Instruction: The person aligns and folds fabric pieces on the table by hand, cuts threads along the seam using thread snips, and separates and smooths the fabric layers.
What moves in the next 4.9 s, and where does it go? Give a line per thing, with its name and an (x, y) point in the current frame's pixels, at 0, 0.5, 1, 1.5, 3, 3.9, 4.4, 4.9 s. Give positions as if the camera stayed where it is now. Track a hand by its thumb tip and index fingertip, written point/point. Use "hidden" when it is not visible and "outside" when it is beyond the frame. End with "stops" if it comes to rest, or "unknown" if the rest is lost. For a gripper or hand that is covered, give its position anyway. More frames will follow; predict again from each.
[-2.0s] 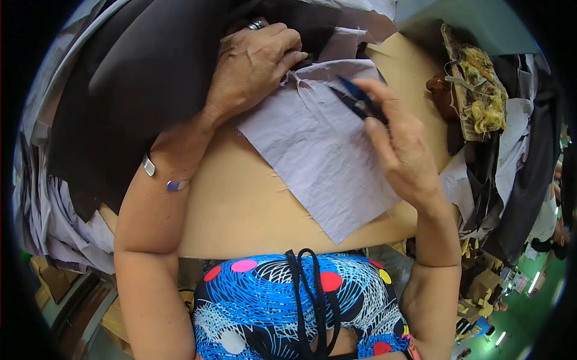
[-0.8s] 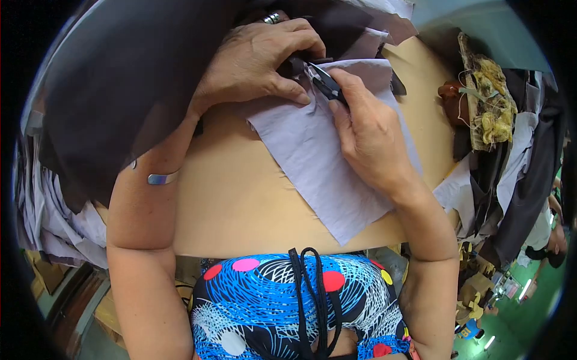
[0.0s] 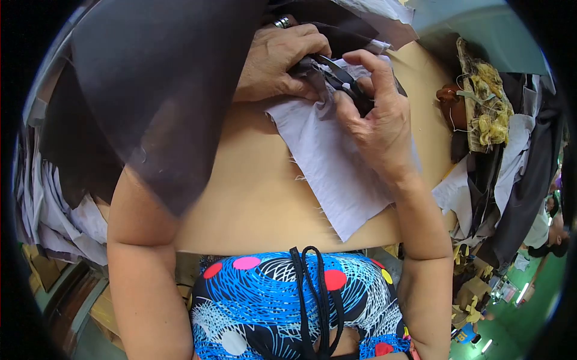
black thread snips: (347, 84) (333, 78) (366, 75) (422, 87) (433, 109) stops
dark brown garment with lavender lining: (252, 99) (253, 101) (253, 102) (258, 97) (277, 97) (284, 93) (296, 89) (295, 81)
left hand: (315, 96)/(321, 59) (318, 93)/(319, 54) (316, 93)/(323, 56) (306, 103)/(325, 57) (319, 42)/(313, 39) (350, 61)/(367, 43) (346, 44)/(360, 36) (278, 113)/(306, 103)
right hand: (334, 98)/(346, 60) (334, 96)/(328, 50) (357, 80)/(358, 37) (427, 112)/(424, 87) (338, 112)/(330, 86) (350, 131)/(348, 121) (350, 126)/(347, 108) (336, 100)/(342, 91)

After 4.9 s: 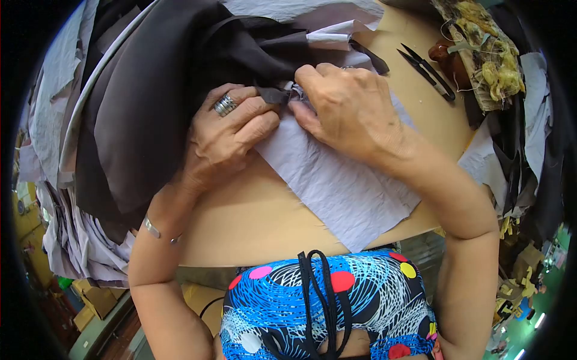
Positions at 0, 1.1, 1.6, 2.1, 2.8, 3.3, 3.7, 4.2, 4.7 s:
left hand: (255, 133)/(275, 116) (267, 116)/(283, 100) (265, 116)/(282, 98) (263, 111)/(278, 95) (263, 102)/(271, 92) (263, 114)/(271, 110) (264, 113)/(260, 90) (256, 71)/(264, 66) (254, 69)/(265, 62)
right hand: (304, 102)/(309, 90) (325, 110)/(309, 95) (326, 112)/(311, 98) (328, 116)/(309, 94) (322, 116)/(304, 86) (324, 112)/(298, 87) (323, 114)/(304, 90) (322, 115)/(303, 90) (319, 114)/(298, 83)

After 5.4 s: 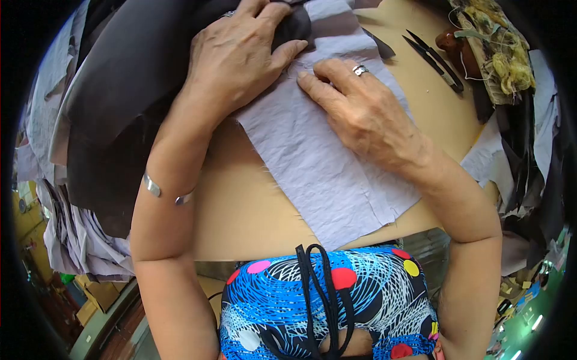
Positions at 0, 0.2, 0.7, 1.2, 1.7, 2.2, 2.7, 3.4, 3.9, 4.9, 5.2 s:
dark brown garment with lavender lining: (252, 94) (257, 93) (257, 94) (254, 91) (252, 92) (253, 94) (252, 102) (245, 99) (241, 101) (243, 104) (242, 108)
left hand: (292, 27)/(276, 16) (284, 36)/(278, 26) (279, 43)/(276, 30) (254, 53)/(244, 42) (249, 52)/(243, 44) (279, 45)/(264, 35) (294, 61)/(265, 42) (281, 56)/(255, 36) (281, 55)/(256, 35) (286, 69)/(257, 41) (295, 89)/(261, 54)
right hand: (327, 105)/(313, 82) (327, 102)/(311, 78) (322, 94)/(311, 75) (325, 98)/(304, 70) (316, 93)/(306, 75) (335, 132)/(330, 112) (371, 214)/(358, 181) (356, 210)/(339, 188) (359, 212)/(345, 192) (348, 222)/(350, 211) (342, 225)/(350, 212)

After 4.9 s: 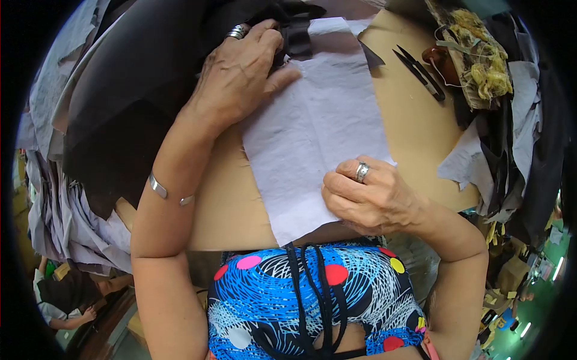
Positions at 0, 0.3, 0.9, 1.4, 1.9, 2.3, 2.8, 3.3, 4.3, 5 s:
dark brown garment with lavender lining: (248, 99) (246, 103) (252, 109) (257, 116) (256, 106) (210, 91) (212, 38) (230, 69) (223, 68) (237, 71)
left hand: (292, 71)/(271, 43) (298, 88)/(273, 54) (286, 75)/(270, 49) (290, 76)/(271, 52) (293, 73)/(277, 52) (316, 106)/(326, 86) (180, 109)/(167, 98) (59, 107)/(54, 74) (240, 104)/(236, 89) (174, 69)/(166, 64)
right hand: (339, 209)/(341, 199) (334, 212)/(342, 201) (301, 94)/(305, 77) (332, 181)/(331, 148) (346, 227)/(338, 190) (207, 18)/outside unknown

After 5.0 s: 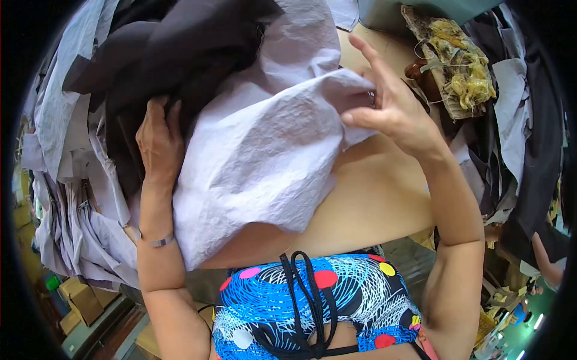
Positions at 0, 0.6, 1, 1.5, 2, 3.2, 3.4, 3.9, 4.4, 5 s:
dark brown garment with lavender lining: (230, 108) (229, 115) (244, 136) (230, 124) (215, 102) (190, 127) (171, 133) (196, 136) (199, 131) (200, 132)
left hand: (174, 105)/(166, 100) (162, 113)/(161, 107) (196, 196)/(191, 177) (135, 180)/(134, 175) (71, 113)/(68, 98) (234, 180)/(229, 146) (229, 187)/(226, 147) (226, 192)/(216, 155) (209, 194)/(189, 178) (185, 199)/(139, 175)
right hand: (348, 119)/(341, 46) (357, 241)/(325, 228) (325, 15)/outside outside (433, 49)/(425, 20) (246, 144)/(221, 124) (255, 97)/(238, 78) (269, 156)/(263, 150) (265, 98)/(236, 132) (283, 74)/(267, 88)

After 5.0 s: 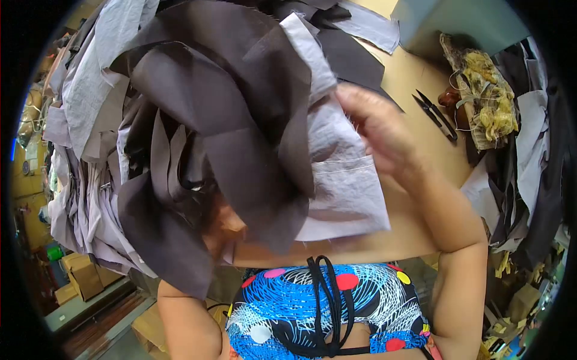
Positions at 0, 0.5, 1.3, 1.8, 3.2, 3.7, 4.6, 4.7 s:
dark brown garment with lavender lining: (252, 135) (254, 154) (260, 149) (257, 140) (258, 137) (265, 141) (284, 141) (285, 141)
left hand: (232, 197)/(186, 169) (246, 219)/(239, 167) (257, 204)/(282, 184) (227, 214)/(244, 194) (312, 202)/(326, 186) (321, 208)/(341, 189) (348, 199)/(352, 192) (352, 198)/(355, 191)
right hand: (334, 92)/(317, 102) (342, 111)/(301, 137) (339, 120)/(326, 129) (333, 142)/(346, 158) (338, 81)/(334, 59) (368, 117)/(346, 98) (378, 190)/(376, 185) (377, 190)/(377, 186)

